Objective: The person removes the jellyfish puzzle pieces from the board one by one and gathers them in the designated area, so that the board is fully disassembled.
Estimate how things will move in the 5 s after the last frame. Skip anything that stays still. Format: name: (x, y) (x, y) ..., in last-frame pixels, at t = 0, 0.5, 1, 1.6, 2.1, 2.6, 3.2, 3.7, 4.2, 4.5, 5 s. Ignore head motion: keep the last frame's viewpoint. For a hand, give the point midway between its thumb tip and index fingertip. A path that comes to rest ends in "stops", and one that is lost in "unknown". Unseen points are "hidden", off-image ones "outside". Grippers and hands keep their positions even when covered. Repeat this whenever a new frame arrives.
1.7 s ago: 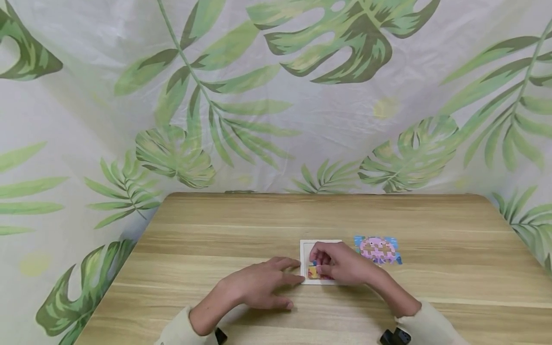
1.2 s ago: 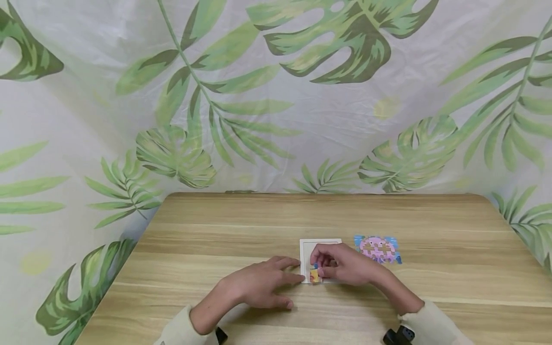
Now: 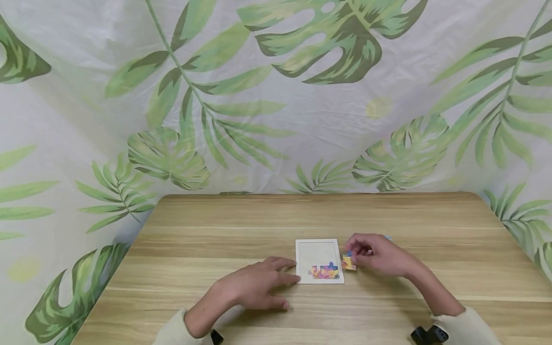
yellow corner puzzle piece: (349, 262) (363, 264) (362, 273) (359, 274) (358, 272) (358, 271) hidden hidden hidden hidden hidden
right hand: (337, 255) (350, 258) (350, 265) (348, 267) (348, 266) (348, 265) (338, 263) (319, 262) (307, 268) stops

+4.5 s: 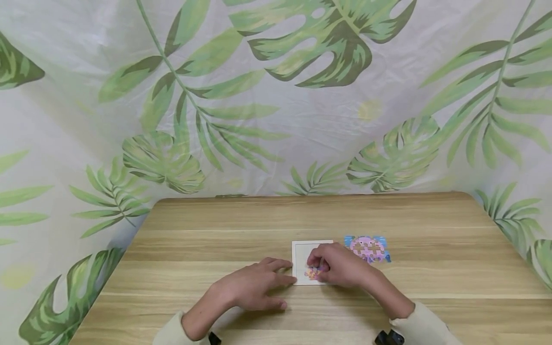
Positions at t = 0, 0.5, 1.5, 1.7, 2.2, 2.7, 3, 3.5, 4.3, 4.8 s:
pink and orange edge puzzle piece: (314, 273) (314, 273) (313, 269) (313, 268) (312, 268) (312, 265) (320, 261) (338, 263) (369, 269) (370, 271)
right hand: (303, 270) (303, 269) (303, 263) (302, 264) (300, 263) (303, 259) (311, 256) (328, 258) (360, 264) (359, 266)

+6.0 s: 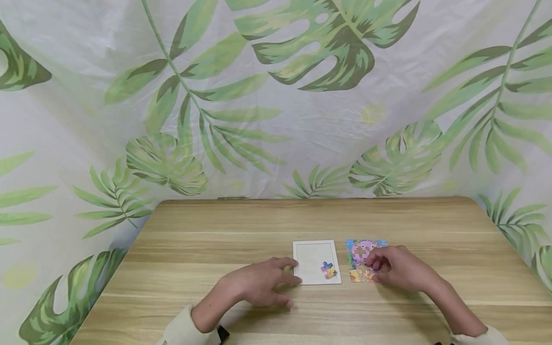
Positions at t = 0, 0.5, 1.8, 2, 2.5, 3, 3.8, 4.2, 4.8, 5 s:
multicolored corner puzzle piece with blue tab: (329, 270) (329, 270) (329, 270) (328, 270) (328, 272) (327, 272) (356, 276) (373, 278) (393, 279) (394, 278)
right hand: (359, 273) (359, 269) (314, 267) (314, 268) (315, 269) (317, 264) (343, 267) (361, 271) (379, 272) (379, 271)

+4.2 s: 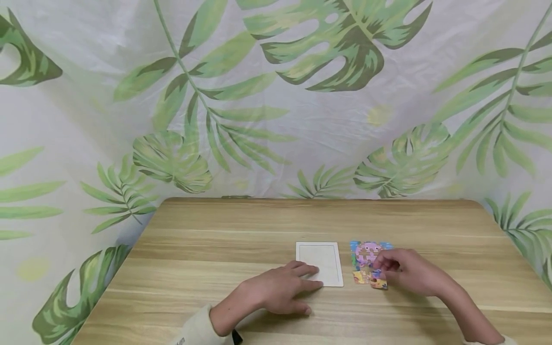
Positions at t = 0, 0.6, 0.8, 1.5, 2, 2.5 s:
multicolored corner puzzle piece with blue tab: (378, 280) (398, 282) (398, 281) (394, 279) stops
right hand: (365, 272) (383, 274) stops

